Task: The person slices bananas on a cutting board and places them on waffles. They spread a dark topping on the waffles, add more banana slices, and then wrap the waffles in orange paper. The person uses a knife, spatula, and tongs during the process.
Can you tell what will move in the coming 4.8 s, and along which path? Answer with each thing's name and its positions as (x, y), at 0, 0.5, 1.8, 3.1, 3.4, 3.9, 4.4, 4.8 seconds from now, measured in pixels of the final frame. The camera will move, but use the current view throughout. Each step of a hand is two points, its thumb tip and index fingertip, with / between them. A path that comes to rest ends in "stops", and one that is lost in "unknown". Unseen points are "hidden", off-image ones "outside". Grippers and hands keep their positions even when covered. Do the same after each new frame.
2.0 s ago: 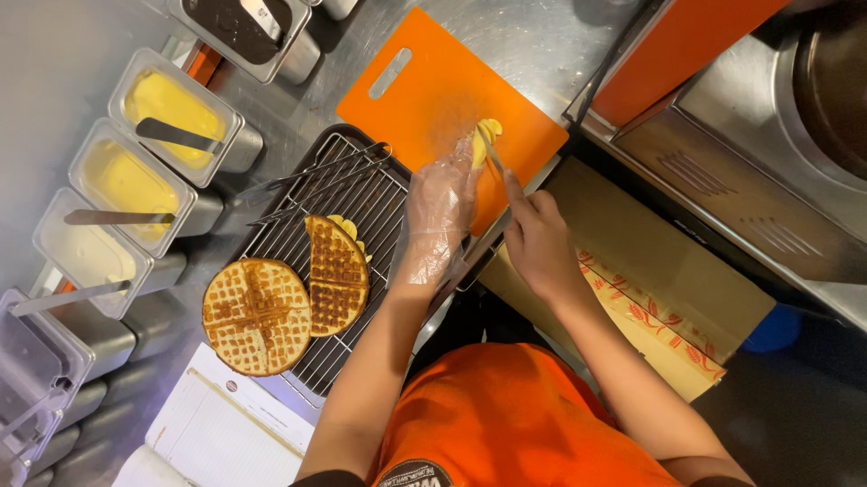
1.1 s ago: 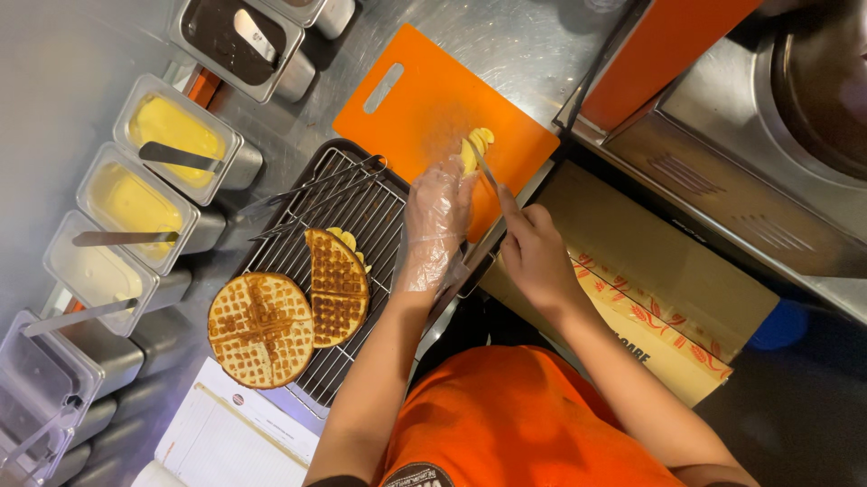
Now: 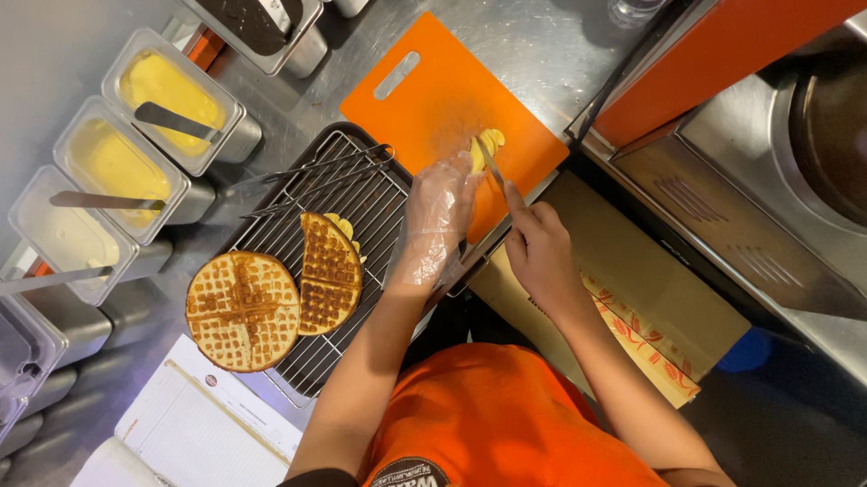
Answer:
black-handled knife: (501, 181) (398, 200) (258, 71) (257, 70) (262, 74) (257, 69) (266, 80) (256, 71)
peeled sliced banana: (485, 147) (385, 171) (251, 51) stops
left hand: (480, 172)/(468, 165) (381, 186)/(375, 177) (248, 63)/(245, 58) stops
right hand: (514, 232)/(509, 186) (409, 235)/(401, 198) (266, 97)/(260, 71) (265, 99)/(260, 72) (271, 103)/(264, 76) (264, 97)/(260, 70) (273, 106)/(267, 79) (262, 99)/(258, 72)

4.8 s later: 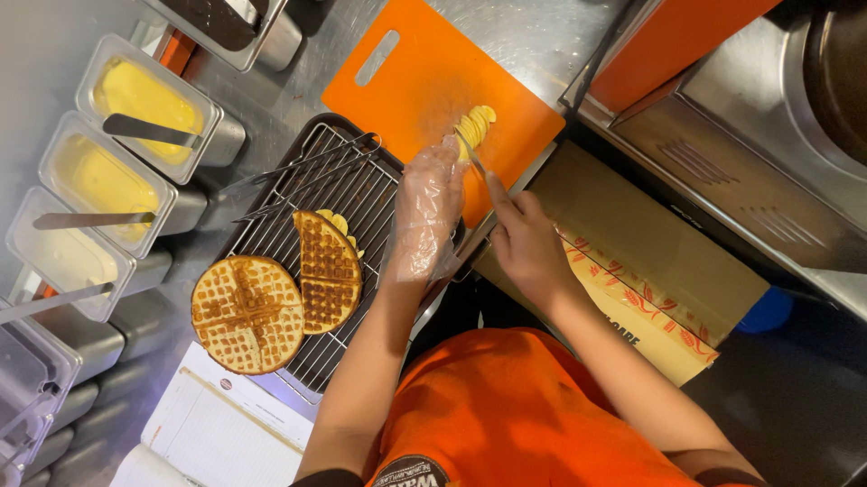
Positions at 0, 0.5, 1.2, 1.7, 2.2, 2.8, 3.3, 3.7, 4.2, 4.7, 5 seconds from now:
black-handled knife: (486, 173) (508, 171) (655, 96) (758, 39) (795, 34) (787, 53) (818, 87) (840, 69) (852, 53) (866, 71) (861, 61)
peeled sliced banana: (473, 130) (486, 112) (636, 46) (725, 7) outside (770, 17) (793, 36) (804, 23) (814, 10) (826, 11) (829, 12)
left hand: (465, 159)/(458, 138) (473, 143)/(466, 123) (620, 77)/(624, 41) (711, 36)/(714, 1) (742, 26)/outside (758, 47)/(756, 17) (777, 69)/(776, 43) (785, 60)/(787, 32) (797, 48)/(791, 28) (807, 49)/(808, 21) (805, 49)/(813, 24)
right hand: (498, 227)/(491, 175) (520, 226)/(513, 174) (663, 140)/(659, 96) (759, 83)/(761, 40) (804, 75)/(802, 34) (794, 94)/(790, 57) (828, 126)/(820, 89) (847, 113)/(847, 71) (857, 97)/(857, 54) outside outside/(864, 62)

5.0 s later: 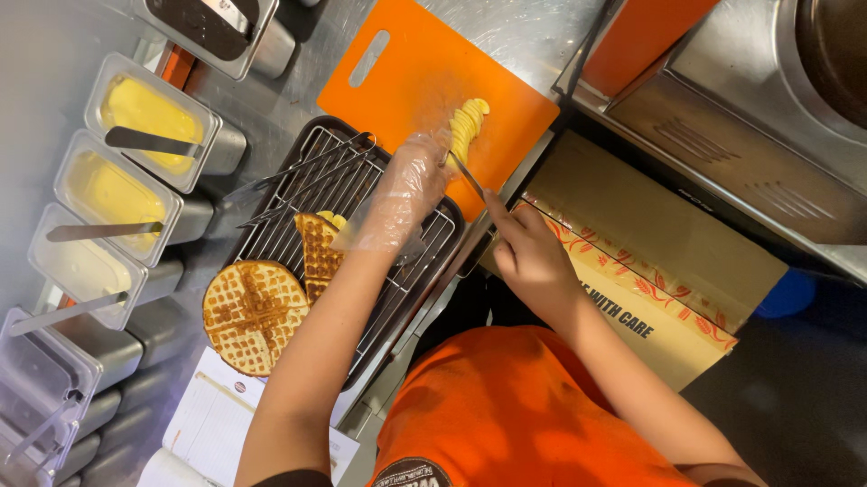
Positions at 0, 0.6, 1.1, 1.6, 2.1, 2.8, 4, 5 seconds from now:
black-handled knife: (484, 195) (493, 209) (490, 186) (513, 178) (512, 161) (533, 147) (580, 158) (418, 198)
peeled sliced banana: (465, 129) (464, 141) (482, 129) (497, 112) (509, 92) (538, 68) (543, 76) (397, 170)
left hand: (452, 169)/(450, 142) (454, 182)/(452, 156) (474, 170)/(472, 145) (484, 151)/(485, 130) (498, 132)/(498, 108) (525, 97)/(533, 74) (559, 108)/(528, 87) (389, 191)/(384, 177)
right hand: (500, 245)/(487, 195) (513, 263)/(498, 214) (515, 233)/(502, 186) (552, 218)/(533, 171) (556, 197)/(538, 150) (590, 175)/(570, 125) (642, 181)/(624, 130) (413, 220)/(402, 200)

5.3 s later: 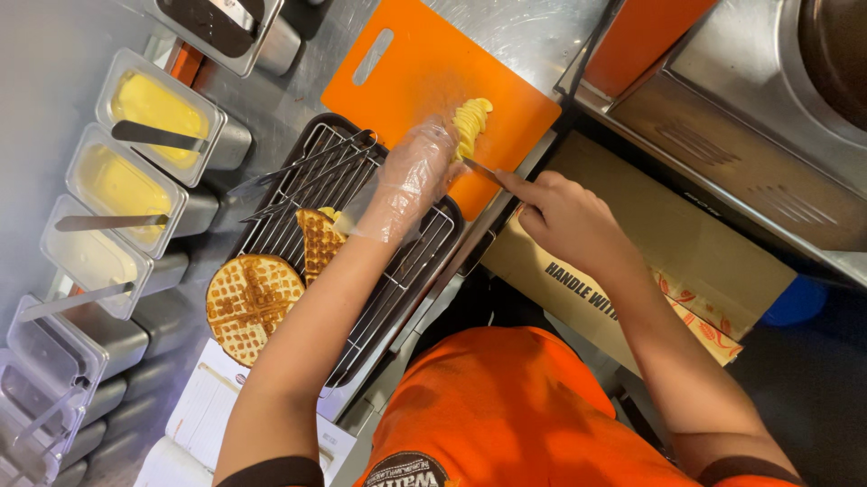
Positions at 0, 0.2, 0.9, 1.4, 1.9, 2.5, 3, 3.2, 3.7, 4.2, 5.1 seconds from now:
black-handled knife: (497, 174) (511, 204) (590, 108) (567, 155) (374, 96) stops
round waffle: (257, 308) (257, 308) (257, 308) (257, 308) (334, 260) (218, 323) (318, 245) (366, 256) (456, 188) (440, 209) (349, 251)
folded banana-filled waffle: (318, 245) (318, 245) (318, 245) (318, 245) (318, 245) (318, 245) (318, 245) (318, 245) (306, 278) (258, 293) (259, 299)
metal slotted tongs: (313, 173) (313, 173) (313, 173) (313, 173) (311, 195) (333, 285) (359, 307) (393, 309) (457, 261) (449, 273) (376, 282)
left hand: (463, 168)/(453, 141) (472, 187)/(457, 154) (535, 106)/(529, 97) (332, 310)/(334, 295) (325, 246)/(265, 242) (159, 352)/(171, 323) (299, 313)/(277, 265) (317, 312)/(312, 275) (357, 261)/(313, 249) (296, 278)/(250, 264) (292, 275)/(280, 238)
right hand: (528, 207)/(500, 175) (549, 229)/(516, 196) (599, 128)/(581, 89) (571, 121)/(546, 100) (395, 142)/(342, 117) (437, 260)/(426, 250) (448, 294)/(439, 279) (472, 292)/(469, 281) (527, 260)/(527, 245) (513, 277)/(510, 264) (443, 292)/(444, 276)

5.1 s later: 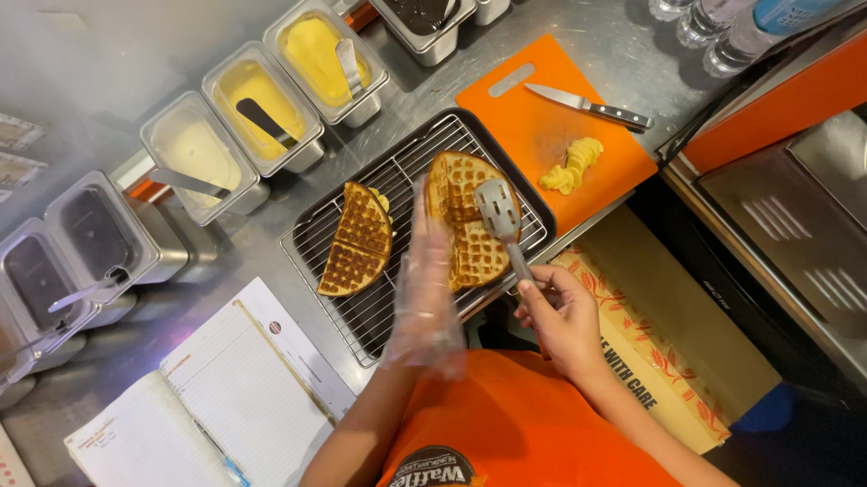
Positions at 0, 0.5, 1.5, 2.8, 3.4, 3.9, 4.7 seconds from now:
round waffle: (469, 219) (428, 239) (432, 186) (435, 43) (451, 147) (438, 184) (459, 207)
metal slotted tongs: (511, 243) (476, 218) (558, 64) stops
chocolate-coated spreading spatula: (609, 120) (609, 120) outside outside (513, 112) (518, 202) (543, 239)
left hand: (431, 218)/(409, 189) (356, 209)/(422, 185) (360, 169)/(411, 159) (344, 31)/outside (363, 146)/(411, 112) (349, 170)/(405, 146) (461, 177)/(457, 151)
right hand: (523, 286)/(522, 275) (501, 261)/(503, 247) (452, 9)/(456, 8) (533, 45)/(536, 49) (549, 188)/(540, 163) (572, 264)/(566, 263) (585, 282)/(585, 276)

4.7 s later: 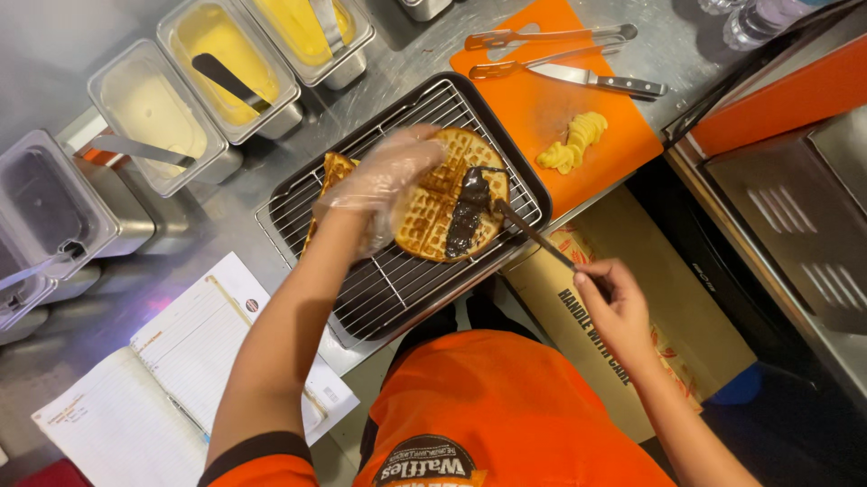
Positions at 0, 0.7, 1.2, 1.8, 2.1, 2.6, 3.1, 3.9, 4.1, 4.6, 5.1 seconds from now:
chocolate-coated spreading spatula: (535, 237) (513, 201) (528, 225) (523, 215) (529, 233) (536, 196) (516, 177) (510, 206) (518, 175) (525, 180) (516, 206)
left hand: (450, 162)/(447, 130) (439, 178)/(439, 133) stops
right hand: (575, 274)/(575, 268) (551, 236)/(533, 209) (570, 269)/(550, 235) (558, 257)/(541, 225) (568, 279)/(554, 245) (572, 236)/(553, 207) (551, 217)/(532, 186) (553, 238)/(526, 212) (558, 215)/(535, 182) (568, 220)/(539, 186) (549, 237)/(537, 211)

